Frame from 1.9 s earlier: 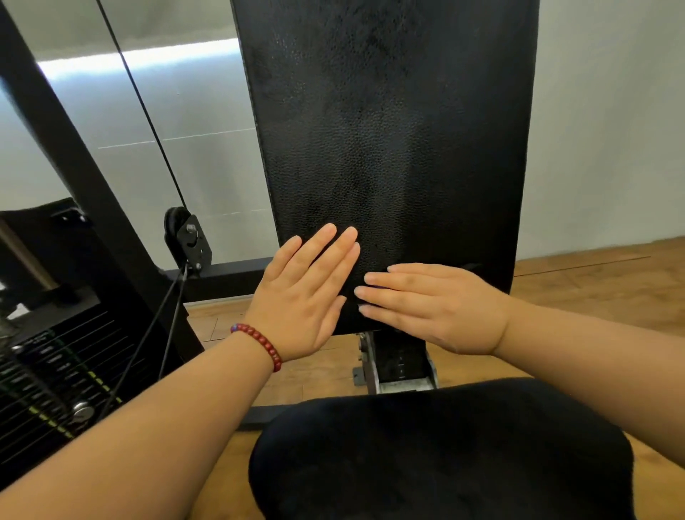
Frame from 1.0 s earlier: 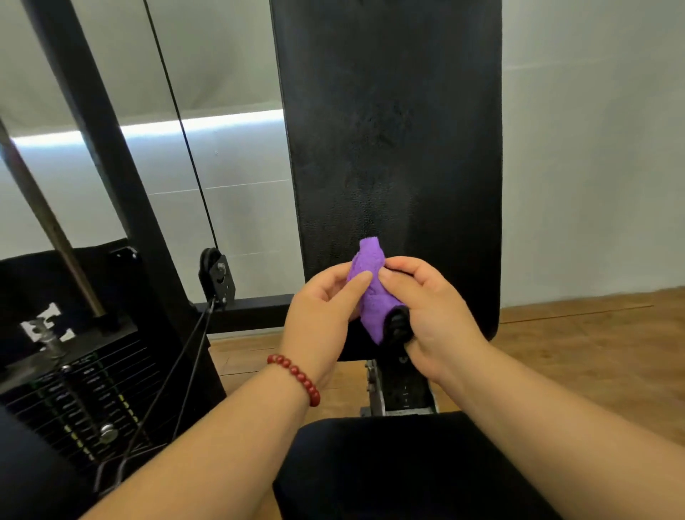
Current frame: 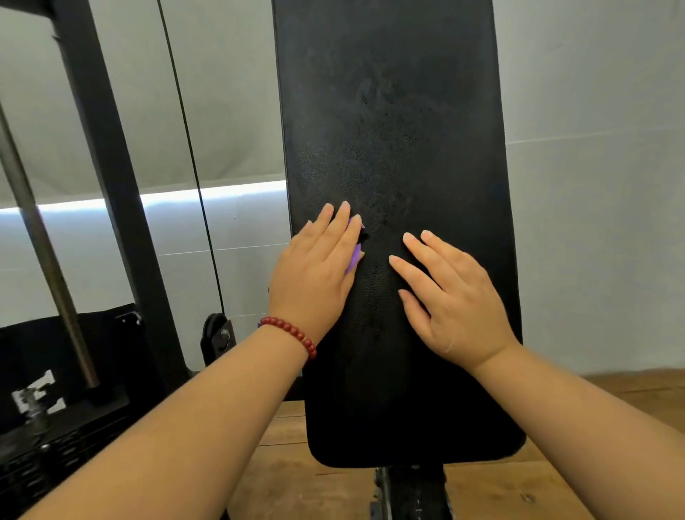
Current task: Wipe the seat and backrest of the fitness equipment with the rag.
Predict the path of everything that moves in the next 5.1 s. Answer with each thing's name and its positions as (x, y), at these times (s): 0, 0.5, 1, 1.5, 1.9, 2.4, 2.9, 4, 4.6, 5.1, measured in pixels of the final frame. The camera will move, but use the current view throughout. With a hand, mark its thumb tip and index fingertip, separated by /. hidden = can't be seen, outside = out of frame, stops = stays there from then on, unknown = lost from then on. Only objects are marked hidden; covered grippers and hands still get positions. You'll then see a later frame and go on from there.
purple and black rag: (354, 255) (368, 292) (359, 314) (307, 315) (300, 310) (309, 348) (306, 350) hidden (314, 453) (319, 419)
left hand: (354, 249)/(351, 219) (350, 290)/(365, 258) (344, 298)/(366, 269) (363, 333)/(380, 313) (359, 323)/(375, 300) (352, 374)/(377, 342) (359, 360)/(371, 334) (342, 419)/(369, 379) (340, 482)/(393, 440) (342, 463)/(391, 411)
right hand: (402, 287)/(396, 253) (408, 286)/(399, 253) (409, 287)/(401, 251) (409, 313)/(406, 270) (410, 320)/(408, 276) (409, 337)/(411, 290) (409, 359)/(413, 311) (411, 411)/(418, 359) stops

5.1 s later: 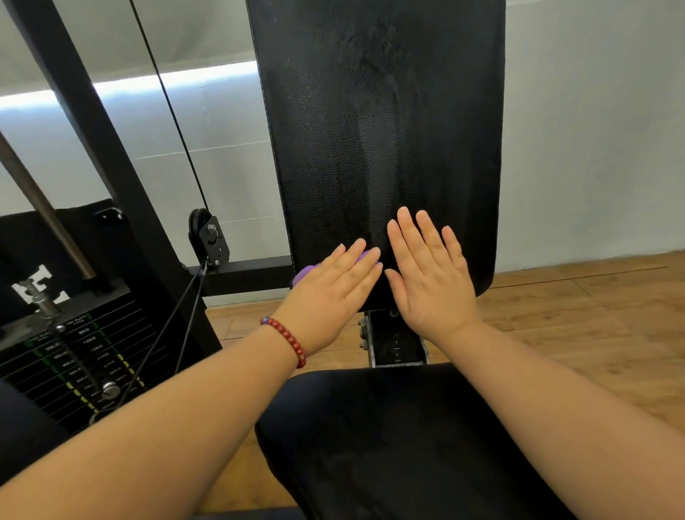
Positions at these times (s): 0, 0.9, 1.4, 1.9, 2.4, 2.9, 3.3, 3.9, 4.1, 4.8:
purple and black rag: (305, 274) (320, 140) (312, 137) (331, 152) (326, 157) (329, 179) (328, 193) (322, 196) (320, 197) (322, 202)
left hand: (329, 311)/(371, 262) (385, 130)/(403, 72) (363, 142)/(379, 95) (394, 155)/(402, 125) (387, 168)/(402, 143) (384, 202)/(400, 181) (381, 214)/(397, 190) (376, 187)/(393, 156) (377, 217)/(396, 189) (371, 201)/(390, 176)
right hand: (390, 262)/(397, 215) (413, 187)/(436, 138) (415, 188)/(436, 139) (416, 191)/(437, 141) (416, 192)/(437, 143) (417, 198)/(438, 150) (418, 207)/(440, 160) (419, 211)/(441, 164) stops

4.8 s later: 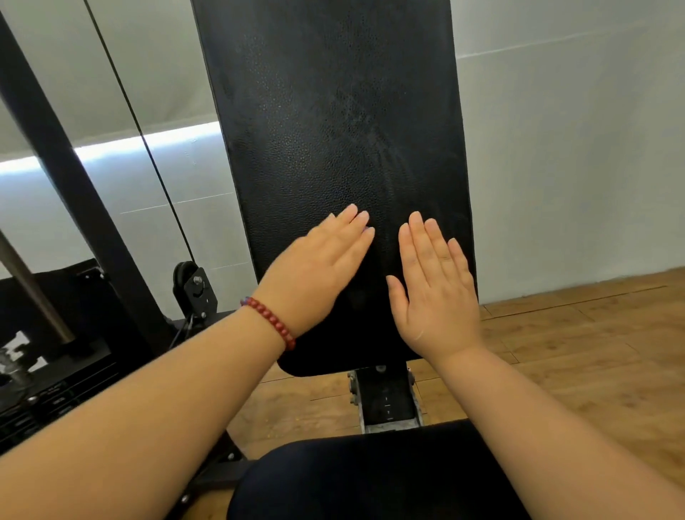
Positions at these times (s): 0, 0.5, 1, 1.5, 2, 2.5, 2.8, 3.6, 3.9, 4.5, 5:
purple and black rag: (293, 262) (294, 266) (296, 282) (316, 182) (337, 193) (320, 238) (317, 305) (349, 406) (347, 419) (333, 500) (269, 229)
left hand: (342, 260)/(362, 232) (354, 280)/(368, 251) (338, 311)/(369, 276) (378, 186)/(402, 140) (395, 211)/(403, 183) (368, 266)/(382, 233) (354, 335)/(399, 295) (312, 487)/(345, 415) (326, 487)/(345, 420) outside/(325, 434) (216, 307)/(262, 160)
right hand: (395, 268)/(412, 221) (398, 278)/(414, 231) (401, 285)/(417, 238) (412, 238)/(440, 189) (417, 248)/(448, 200) (420, 286)/(451, 239) (419, 301)/(448, 253) (392, 437)/(380, 421) (384, 455)/(382, 439) outside/(393, 476) (370, 115)/(355, 148)

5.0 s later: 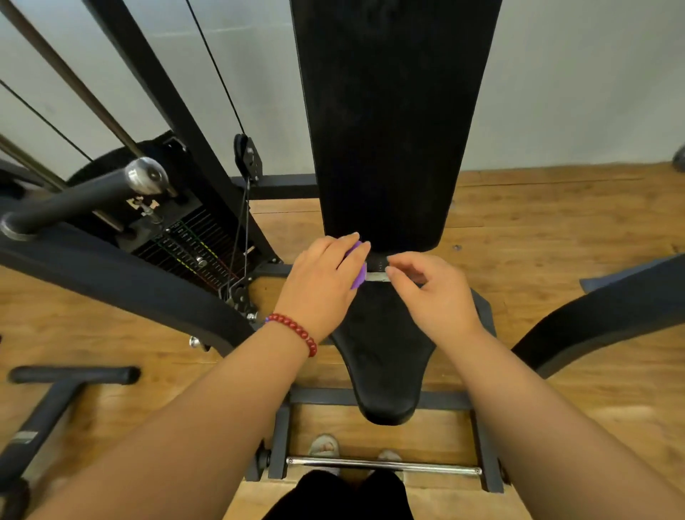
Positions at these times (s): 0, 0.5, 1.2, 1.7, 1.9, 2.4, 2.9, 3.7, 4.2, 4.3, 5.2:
purple and black rag: (359, 272) (346, 217) (347, 24) outside outside outside outside hidden hidden hidden outside
left hand: (346, 291)/(356, 245) (337, 234)/(346, 178) (340, 47)/outside outside outside unknown
right hand: (390, 267)/(386, 255) (387, 202)/(383, 181) outside outside outside unknown

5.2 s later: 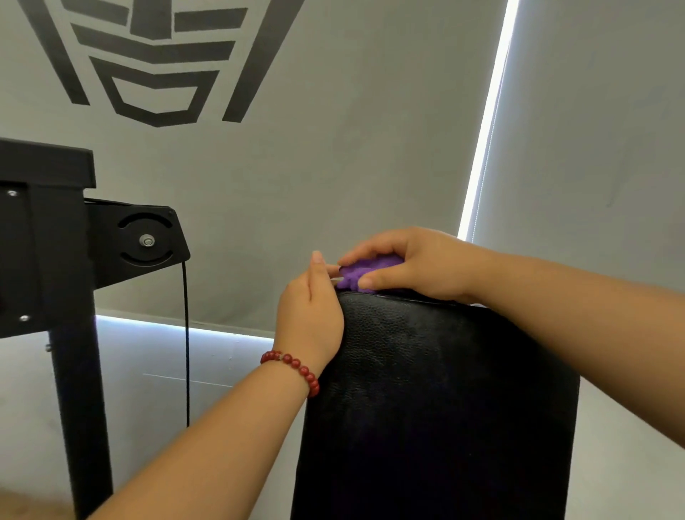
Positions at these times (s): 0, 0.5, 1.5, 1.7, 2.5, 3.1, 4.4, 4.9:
purple and black rag: (371, 271) (381, 278) (397, 280) (410, 279) (439, 285) (440, 283) (471, 286) (493, 291)
left hand: (310, 252)/(352, 272) (308, 252)/(351, 273) (319, 252)/(346, 267) (314, 255)/(347, 270) (356, 270)/(369, 286) (391, 262)/(384, 289) (419, 283)/(398, 310) (414, 285)/(397, 312)
right hand: (355, 285)/(343, 276) (358, 287)/(355, 281) (381, 288)/(379, 287) (399, 292)/(391, 287) (417, 298)/(413, 291) (415, 288)/(414, 284) (445, 295)/(444, 291) (468, 301)/(467, 295)

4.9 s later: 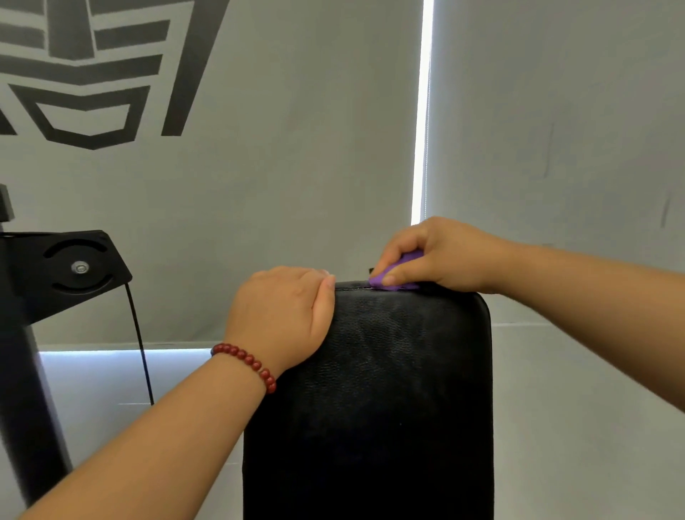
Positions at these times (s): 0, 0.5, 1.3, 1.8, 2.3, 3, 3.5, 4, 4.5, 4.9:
purple and black rag: (398, 271) (439, 272) (427, 271) (454, 272) (445, 271) (464, 277) (463, 278) (497, 302) (513, 333) (516, 357)
left hand: (328, 275)/(322, 304) (369, 259)/(349, 292) (359, 271)/(346, 307) (361, 270)/(346, 307) (409, 259)/(384, 292) (403, 272)/(379, 304) (410, 284)/(398, 286) (448, 293)/(426, 294) (463, 300)/(445, 283) (460, 300)/(448, 275)
right hand: (379, 284)/(374, 278) (414, 281)/(412, 276) (409, 282)/(406, 279) (434, 279)/(430, 275) (417, 284)/(405, 270) (437, 277)/(433, 275) (460, 266)/(457, 264) (477, 281)/(478, 279) (490, 308)/(496, 301) (491, 335)/(501, 321)

